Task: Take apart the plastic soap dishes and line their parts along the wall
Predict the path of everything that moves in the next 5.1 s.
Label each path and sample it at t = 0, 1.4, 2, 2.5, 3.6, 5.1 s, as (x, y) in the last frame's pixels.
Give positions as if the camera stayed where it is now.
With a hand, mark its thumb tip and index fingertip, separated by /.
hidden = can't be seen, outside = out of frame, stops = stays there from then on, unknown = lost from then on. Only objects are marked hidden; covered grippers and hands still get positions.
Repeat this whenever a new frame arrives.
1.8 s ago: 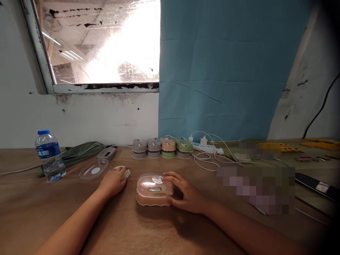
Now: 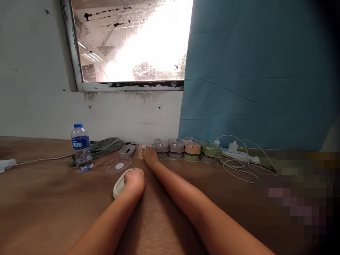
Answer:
cream soap dish base: (122, 183) (195, 202) (193, 204) (190, 201) (182, 208) hidden
gray slotted soap dish tray: (127, 150) (127, 150) (131, 149) (163, 149) (182, 199) (183, 202)
clear soap dish lid: (118, 165) (118, 165) (118, 165) (118, 165) (114, 173) (190, 194)
left hand: (141, 179)/(142, 179) (128, 170)/(123, 171) (134, 156)/(132, 157) (158, 164)/(158, 157) (110, 180)/(114, 172) (166, 202)/(170, 186)
right hand: (142, 155)/(142, 150) (221, 214)/(207, 212) (217, 220)/(207, 217) (209, 213)/(199, 183) (210, 223)/(192, 204) (201, 213)/(193, 181)

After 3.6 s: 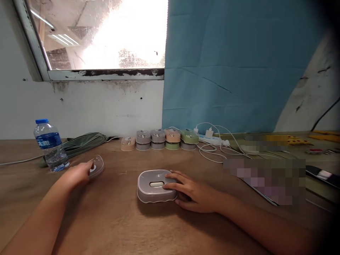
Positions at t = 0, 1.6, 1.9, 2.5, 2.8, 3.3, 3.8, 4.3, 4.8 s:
gray slotted soap dish tray: (157, 185) (157, 188) (159, 189) (159, 188) (159, 188) (158, 189) (159, 189) (120, 141) (130, 137)
clear soap dish lid: (91, 169) (159, 180) (159, 181) (160, 179) (160, 179) (158, 180) (158, 180) (119, 135) (131, 133)
left hand: (89, 177)/(94, 168) (140, 190)/(146, 175) (145, 197)/(149, 175) (144, 193)/(149, 171) (145, 193)/(148, 170) (145, 194)/(151, 172) (143, 205)/(150, 172) (123, 150)/(109, 137) (135, 140)/(123, 132)
right hand: (180, 202)/(165, 188) (174, 195)/(168, 168) (183, 193)/(176, 161) (232, 152)/(237, 157) (197, 173)/(188, 156) (185, 195)/(170, 178) (186, 197)/(170, 181) (186, 189)/(179, 188) (185, 192)/(179, 193)

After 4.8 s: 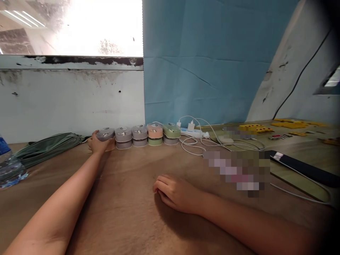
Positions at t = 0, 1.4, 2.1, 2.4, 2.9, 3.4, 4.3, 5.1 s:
gray slotted soap dish tray: (106, 136) (99, 139) (99, 139) (99, 139) (99, 139) (99, 139) (106, 136) (120, 166)
clear soap dish lid: (106, 132) (99, 134) (99, 134) (99, 134) (99, 134) (99, 134) (106, 132) (119, 160)
left hand: (112, 139)/(98, 131) (127, 182)/(122, 189) (126, 182)/(120, 189) (126, 183)/(121, 189) (126, 183)/(121, 189) (126, 183)/(121, 190) (112, 139)/(101, 129) unknown
right hand: (162, 192)/(156, 193) (147, 176)/(152, 181) (148, 177)/(152, 181) (148, 176)/(152, 180) (148, 176)/(152, 180) (147, 176)/(152, 181) (148, 177)/(152, 180) (149, 175)/(155, 180)

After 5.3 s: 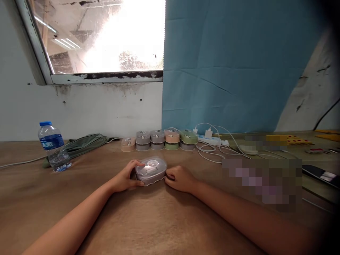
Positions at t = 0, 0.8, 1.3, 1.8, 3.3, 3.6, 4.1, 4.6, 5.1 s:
gray slotted soap dish tray: (151, 174) (149, 179) (149, 183) (147, 182) (147, 182) (148, 182) (148, 181) (149, 175) (144, 163)
clear soap dish lid: (151, 167) (149, 171) (149, 173) (134, 162) (99, 161) (98, 161) (96, 164) stops
left hand: (142, 185)/(144, 167) (140, 187)/(140, 170) (139, 182)/(142, 169) (124, 155)/(126, 162) (106, 165)/(106, 166) (107, 164)/(106, 166) (121, 162)/(121, 159) (146, 190)/(152, 180) (140, 166)/(143, 170)
right hand: (167, 178)/(174, 182) (166, 185)/(161, 181) (163, 191)/(158, 184) (163, 193)/(158, 185) (164, 191)/(158, 183) (164, 190)/(158, 183) (164, 189)/(158, 182) (166, 184)/(159, 175) (165, 184)/(162, 184)

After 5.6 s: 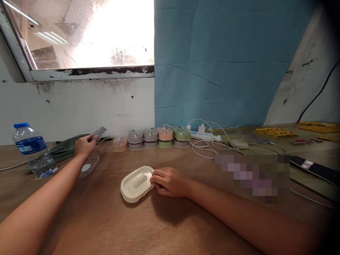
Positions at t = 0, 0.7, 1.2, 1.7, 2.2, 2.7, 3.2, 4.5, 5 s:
pink slotted soap dish tray: (121, 145) (121, 145) (121, 145) (121, 145) (122, 144) (119, 166) (153, 176) (153, 170) (153, 170)
clear soap dish lid: (121, 140) (121, 140) (121, 140) (121, 140) (121, 141) (120, 158) (154, 171) (154, 163) (154, 163)
cream soap dish base: (138, 184) (139, 182) (137, 183) (137, 184) (137, 185) (139, 163) (145, 157) (119, 146) (119, 145)
gray slotted soap dish tray: (97, 134) (105, 144) (101, 146) stops
left hand: (98, 136)/(94, 136) (109, 150)/(107, 146) (92, 167)/(83, 149) (99, 159)/(90, 147) (124, 149)/(124, 140) (121, 171)/(124, 162) (136, 169)/(148, 161) (118, 152)/(120, 149) (119, 150)/(119, 143)
right hand: (157, 184)/(152, 184) (157, 184)/(153, 183) (157, 184)/(152, 183) (157, 183)/(152, 183) (154, 190)/(150, 184) (158, 168)/(153, 165) (161, 162)/(157, 159) (158, 181)/(148, 176) (158, 182)/(147, 175)

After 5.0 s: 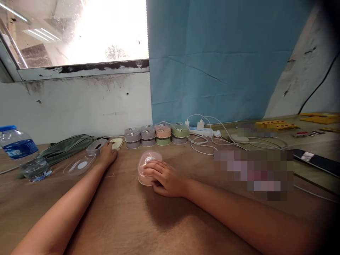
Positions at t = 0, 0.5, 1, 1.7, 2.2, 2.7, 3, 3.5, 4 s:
pink slotted soap dish tray: (149, 171) (145, 177) (141, 176) (141, 176) (141, 176) (141, 176) (141, 176) (139, 176) (134, 168)
clear soap dish lid: (149, 163) (143, 170) (116, 164) (120, 166) (81, 154) (80, 161) (80, 162) (70, 165) (70, 165)
left hand: (116, 149)/(115, 143) (144, 192)/(144, 165) (122, 165)/(120, 154) (122, 173)/(125, 174) (84, 158)/(86, 156) (81, 167)/(82, 167) (82, 169)/(83, 167) (141, 195)/(144, 173) (140, 179)/(142, 171)
right hand: (155, 182)/(143, 176) (152, 188)/(140, 178) (153, 187)/(144, 185) (154, 187)/(144, 185) (154, 187)/(145, 185) (155, 187)/(145, 185) (154, 187)/(145, 185) (150, 189)/(143, 186) (154, 185)/(146, 182)

